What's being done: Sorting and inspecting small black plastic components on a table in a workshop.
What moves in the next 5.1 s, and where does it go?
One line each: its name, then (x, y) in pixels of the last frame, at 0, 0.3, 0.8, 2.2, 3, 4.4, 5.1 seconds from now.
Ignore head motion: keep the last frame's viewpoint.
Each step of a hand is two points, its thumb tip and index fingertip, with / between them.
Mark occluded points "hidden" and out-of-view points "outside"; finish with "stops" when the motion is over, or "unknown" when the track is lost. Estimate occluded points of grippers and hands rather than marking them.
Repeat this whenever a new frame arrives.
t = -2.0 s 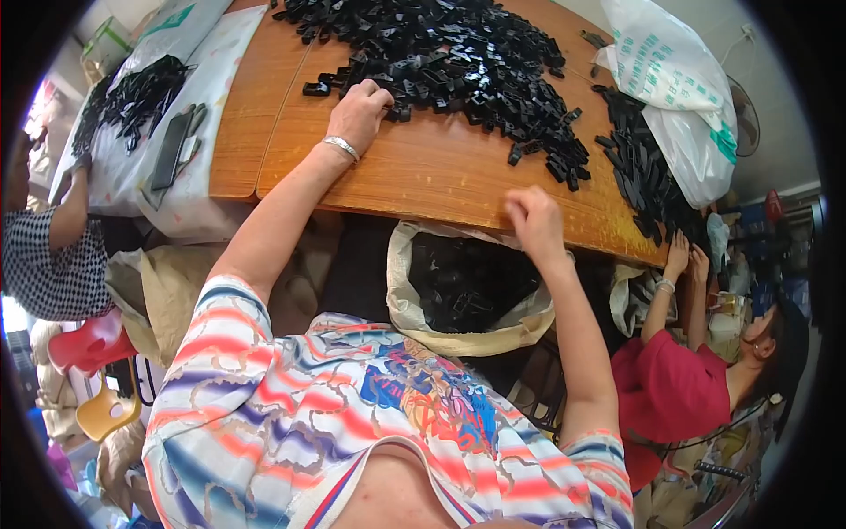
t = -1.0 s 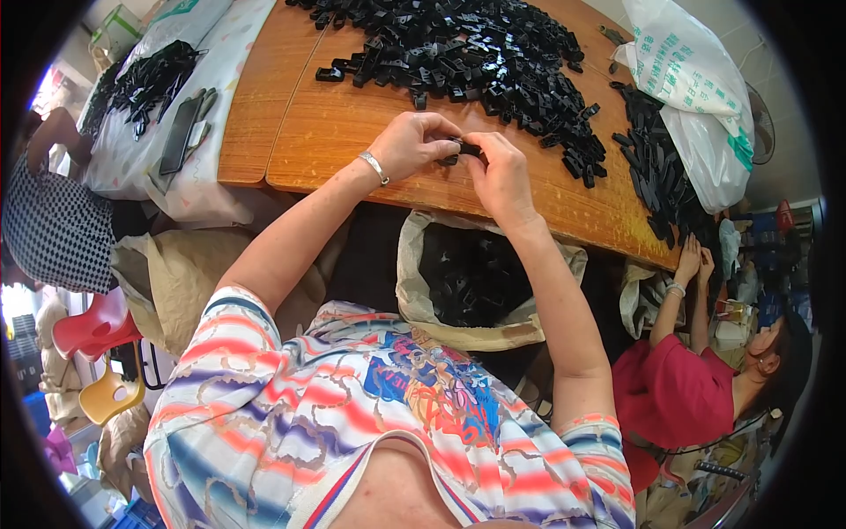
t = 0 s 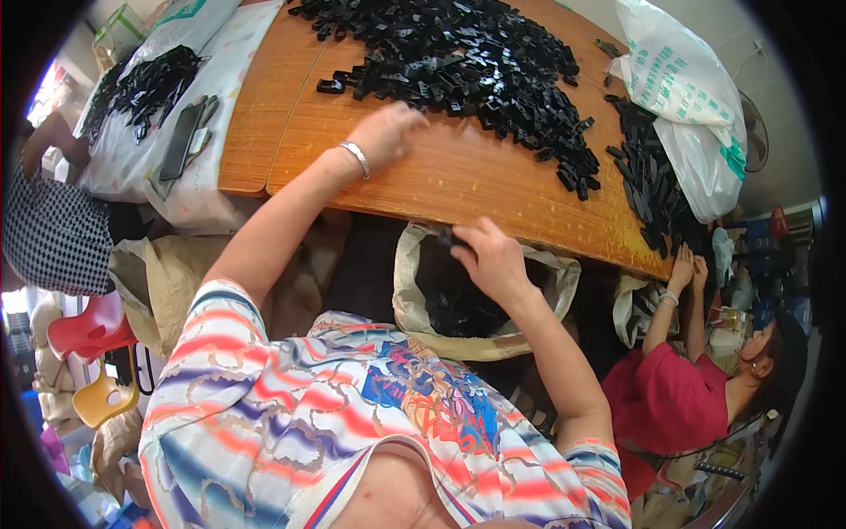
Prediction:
black plastic clip: hidden (414, 111) (436, 142) (448, 177) hidden hidden hidden
black plastic clip: hidden (565, 178) (558, 177) (456, 181) hidden hidden hidden
black plastic clip: hidden hidden hidden (436, 139) (454, 153) (458, 163) (459, 165)
black plastic clip: hidden hidden hidden hidden (585, 185) (529, 172) (469, 167)
left hand: (404, 139)/(423, 123) (406, 108)/(422, 103) (428, 131)/(449, 123) (449, 187)/(449, 169) (447, 159)/(451, 143) (444, 172)/(449, 146) (451, 168)/(452, 155)
right hand: (456, 252)/(458, 234) (531, 227)/(533, 219) (554, 183)/(562, 170) (466, 193)/(461, 170) (576, 195)/(580, 190) (528, 177)/(538, 171) (475, 174)/(473, 158)

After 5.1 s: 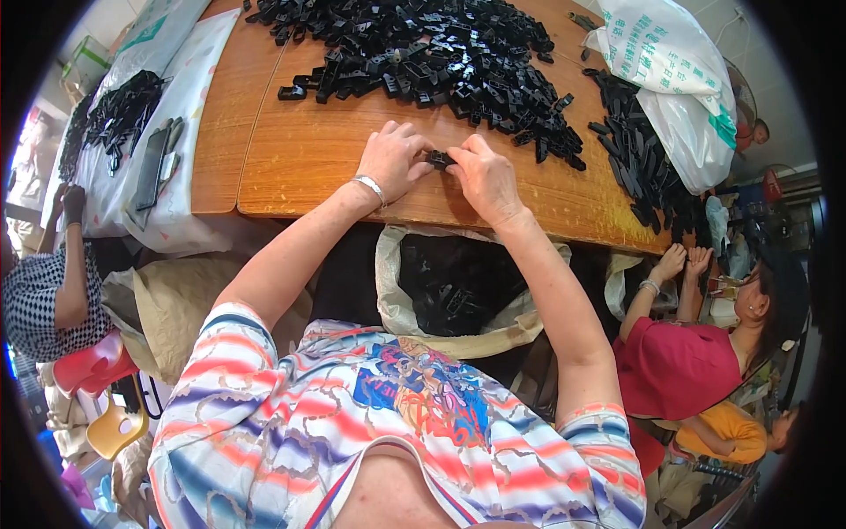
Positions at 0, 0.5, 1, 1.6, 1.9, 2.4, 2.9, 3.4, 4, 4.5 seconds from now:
black plastic clip: (435, 159) (447, 234) hidden hidden hidden hidden hidden hidden hidden hidden
black plastic clip: (446, 160) (455, 237) hidden hidden hidden hidden hidden hidden hidden hidden
black plastic clip: hidden hidden (542, 148) (516, 178) (471, 158) (457, 161) (455, 159) hidden hidden hidden
black plastic clip: hidden hidden hidden hidden hidden hidden hidden hidden (408, 97) (424, 124)
black plastic clip: hidden hidden hidden hidden hidden hidden hidden (432, 105) (429, 108) (472, 177)
left hand: (427, 163)/(428, 149) (438, 131)/(438, 109) (441, 118)/(435, 115) (443, 166)/(447, 149) (444, 165)/(445, 150) (445, 165)/(444, 150) (443, 163)/(444, 149) (394, 106)/(413, 85) (404, 102)/(404, 90) (428, 117)/(421, 110)
right hand: (453, 167)/(449, 151) (453, 247)/(457, 232) (534, 152)/(543, 146) (515, 180)/(519, 167) (469, 167)/(471, 151) (466, 170)/(462, 149) (464, 176)/(461, 151) (465, 255)/(464, 238) (434, 115)/(438, 101) (471, 162)/(483, 163)

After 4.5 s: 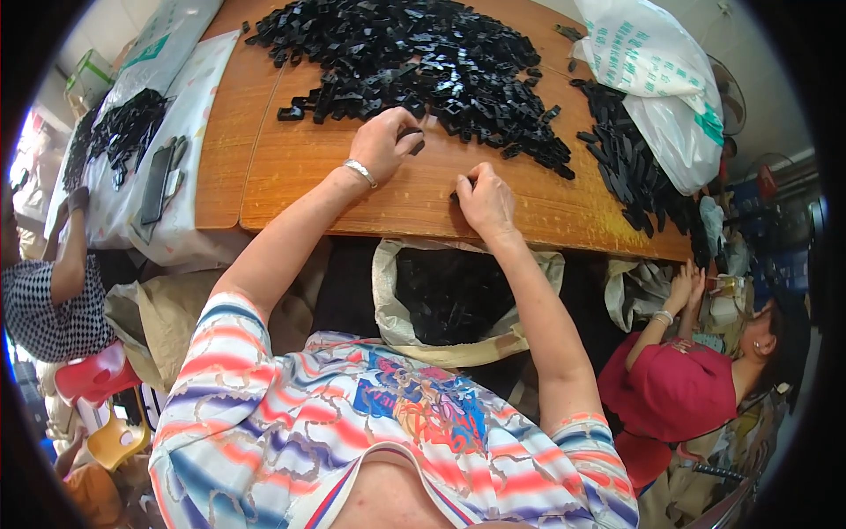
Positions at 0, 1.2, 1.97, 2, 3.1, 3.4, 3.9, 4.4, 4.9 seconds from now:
black plastic clip: (412, 140) (466, 215) (460, 221) (459, 221) (452, 183) (453, 189) (459, 258) hidden hidden
black plastic clip: (461, 189) (470, 211) (469, 222) (468, 222) (462, 185) (462, 188) (467, 258) hidden hidden
black plastic clip: hidden hidden hidden hidden hidden hidden hidden (409, 128) (450, 190)
black plastic clip: hidden hidden hidden hidden hidden hidden hidden (511, 152) (505, 176)
left hand: (416, 134)/(410, 127) (397, 174)/(415, 157) (441, 185)/(480, 165) (442, 185)/(484, 165) (444, 192)/(443, 174) (449, 185)/(441, 177) (427, 169)/(430, 155) (405, 134)/(401, 127) (438, 186)/(436, 171)
right hand: (460, 175)/(471, 176) (474, 213)/(469, 197) (462, 232)/(468, 216) (463, 232)/(469, 216) (460, 191)/(466, 177) (459, 198)/(464, 183) (467, 269)/(469, 251) (513, 165)/(512, 153) (500, 180)/(508, 164)

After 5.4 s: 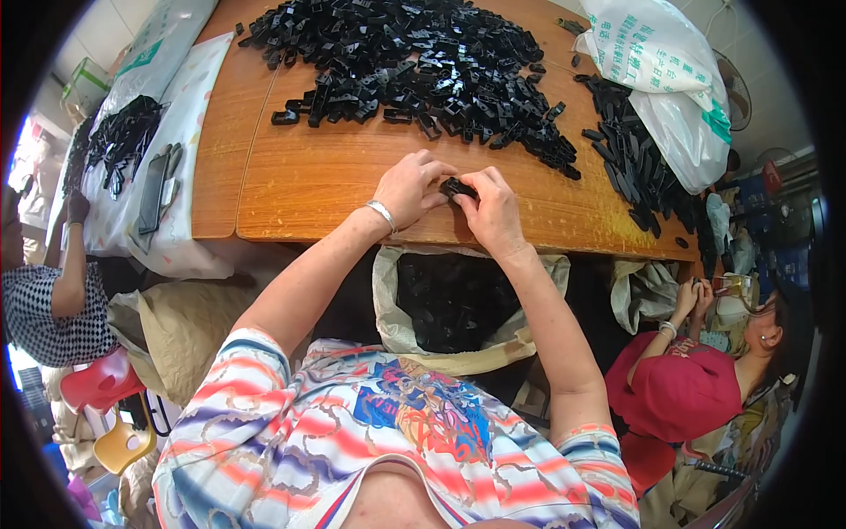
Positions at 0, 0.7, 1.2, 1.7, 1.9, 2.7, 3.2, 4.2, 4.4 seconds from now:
black plastic clip: (451, 188) (446, 187) (453, 264) hidden hidden hidden hidden hidden hidden
black plastic clip: (463, 188) (453, 189) (461, 267) hidden hidden hidden hidden hidden hidden
black plastic clip: (428, 127) (428, 127) (428, 130) (452, 178) (451, 197) (452, 196) (444, 194) hidden hidden
black plastic clip: hidden hidden hidden (500, 142) (496, 154) (502, 185) (455, 195) hidden hidden
black plastic clip: (398, 115) (398, 115) (398, 115) (398, 115) (398, 115) (398, 115) (398, 115) (412, 143) (414, 148)
left hand: (442, 193)/(444, 175) (441, 195)/(440, 181) (437, 153)/(431, 137) (450, 183)/(450, 166) (448, 206)/(456, 178) (437, 200)/(438, 183) (438, 202)/(438, 185) (403, 129)/(402, 120) (422, 155)/(410, 139)
right hand: (460, 195)/(463, 180) (456, 200)/(456, 185) (463, 273)/(463, 256) (499, 146)/(498, 135) (497, 156)/(498, 146) (498, 191)/(505, 180) (460, 201)/(455, 182) (460, 136)/(471, 125) (468, 151)/(475, 138)

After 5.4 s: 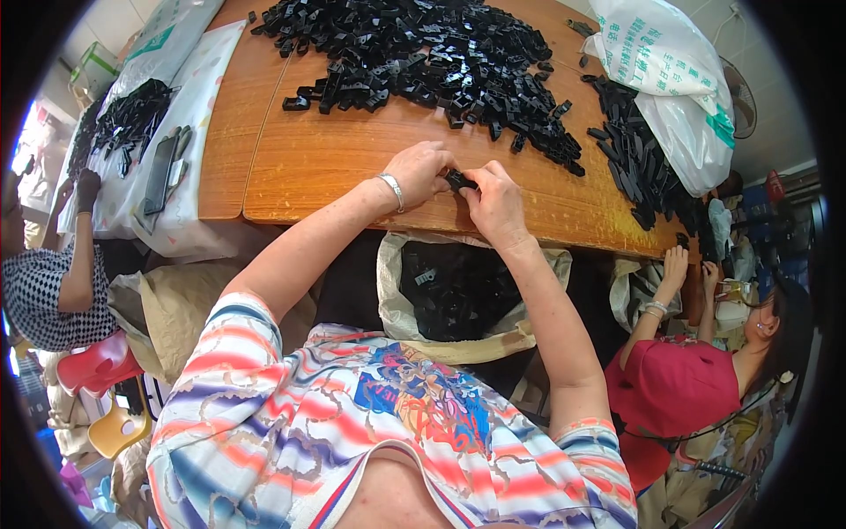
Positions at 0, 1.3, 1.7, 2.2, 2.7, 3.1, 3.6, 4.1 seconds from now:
black plastic clip: hidden (483, 158) (490, 166) (464, 161) (456, 162) hidden hidden hidden
black plastic clip: hidden hidden hidden hidden hidden hidden (451, 116) (454, 158)
black plastic clip: hidden hidden hidden hidden hidden hidden (481, 120) (482, 148)
left hand: (444, 183)/(450, 169) (452, 157)/(456, 142) (440, 165)/(445, 151) (443, 168)/(447, 154) (445, 165)/(447, 151) (456, 123)/(451, 100) (444, 119)/(444, 109) (445, 164)/(447, 150)
right hand: (467, 189)/(466, 173) (488, 156)/(489, 152) (486, 175)/(490, 161) (460, 168)/(462, 154) (460, 169)/(461, 155) (467, 260)/(468, 242) (491, 123)/(482, 116) (486, 153)/(488, 136)

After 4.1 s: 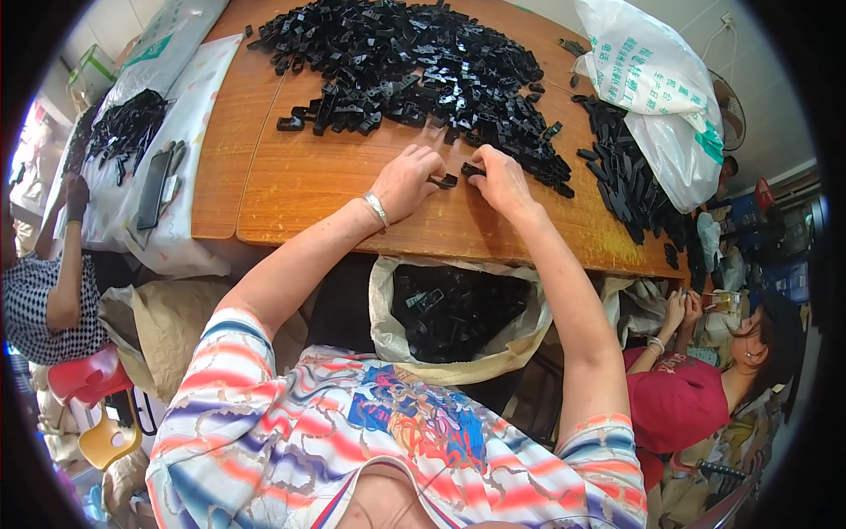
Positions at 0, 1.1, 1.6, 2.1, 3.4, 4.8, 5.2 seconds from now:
black plastic clip: (444, 181) (438, 198) hidden hidden hidden hidden hidden
black plastic clip: (472, 171) (445, 200) hidden hidden hidden hidden hidden
black plastic clip: hidden hidden (448, 131) (449, 174) (438, 170) hidden hidden
black plastic clip: hidden hidden hidden (472, 154) (447, 172) hidden hidden
left hand: (435, 187)/(438, 173) (434, 184)/(434, 167) (452, 141)/(447, 121) (439, 182)/(452, 163) (432, 177)/(430, 162) (414, 137)/(426, 126) (429, 155)/(436, 145)
right hand: (475, 175)/(477, 159) (451, 209)/(447, 192) (476, 197)/(473, 188) (463, 156)/(474, 150) (452, 178)/(449, 166) (500, 173)/(498, 162) (496, 187)/(501, 170)

